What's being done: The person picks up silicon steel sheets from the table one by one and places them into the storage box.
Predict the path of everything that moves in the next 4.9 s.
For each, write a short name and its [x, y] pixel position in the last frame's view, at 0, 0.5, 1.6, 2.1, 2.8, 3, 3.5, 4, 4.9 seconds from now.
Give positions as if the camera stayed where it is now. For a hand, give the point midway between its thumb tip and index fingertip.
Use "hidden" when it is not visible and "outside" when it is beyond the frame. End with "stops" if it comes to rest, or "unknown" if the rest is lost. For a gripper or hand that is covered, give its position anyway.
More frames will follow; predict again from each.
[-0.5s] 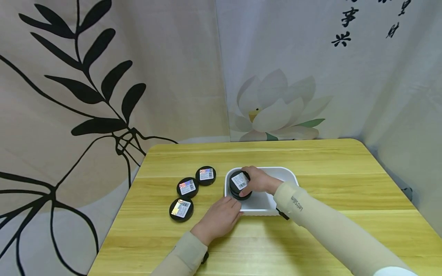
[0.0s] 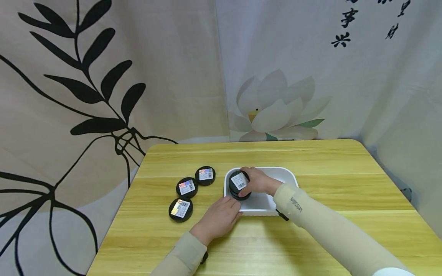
right hand: [236, 182] [235, 182] [242, 181] [249, 181] [259, 185] [263, 187] [271, 195] [279, 200] [278, 214]

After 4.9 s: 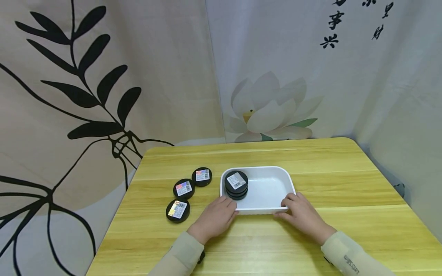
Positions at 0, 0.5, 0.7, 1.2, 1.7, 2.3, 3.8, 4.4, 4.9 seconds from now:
left hand: [232, 211] [232, 211] [232, 211] [232, 212] [232, 211] [228, 209] [217, 194] [211, 189] [203, 187]

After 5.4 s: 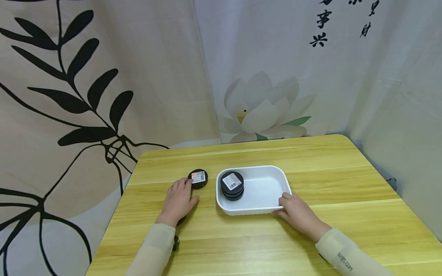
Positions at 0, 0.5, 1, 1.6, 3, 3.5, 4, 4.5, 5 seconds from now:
left hand: [191, 187] [186, 187] [183, 187] [180, 187] [177, 191] [177, 191] [176, 190] [176, 188] [177, 185]

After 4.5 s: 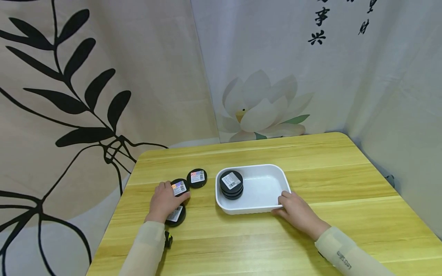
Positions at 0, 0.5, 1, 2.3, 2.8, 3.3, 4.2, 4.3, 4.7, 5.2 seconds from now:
black disc with barcode label: [179, 189] [179, 185] [183, 181] [196, 179] [202, 178] [208, 175] [218, 175] [219, 175] [221, 175] [227, 175]
left hand: [175, 188] [176, 185] [180, 182] [192, 178] [198, 178] [205, 176] [215, 176] [216, 176] [219, 175] [225, 176]

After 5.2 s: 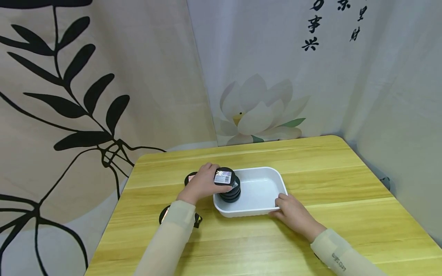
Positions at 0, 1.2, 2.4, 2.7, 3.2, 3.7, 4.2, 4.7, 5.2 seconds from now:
black disc with barcode label: [224, 177] [236, 176] [247, 177] [249, 178] [254, 179] [259, 179] [262, 181] [264, 182] [266, 183]
left hand: [222, 178] [234, 176] [245, 176] [246, 178] [251, 179] [256, 180] [259, 182] [261, 183] [263, 184]

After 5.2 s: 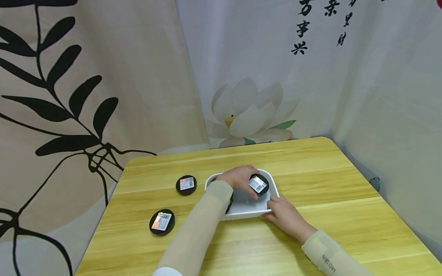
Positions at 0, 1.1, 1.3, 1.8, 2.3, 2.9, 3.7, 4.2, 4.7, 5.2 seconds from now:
left hand: [255, 186] [256, 190] [256, 191] [255, 192] [255, 193] [255, 193] [254, 185] [253, 179] [241, 176] [229, 178]

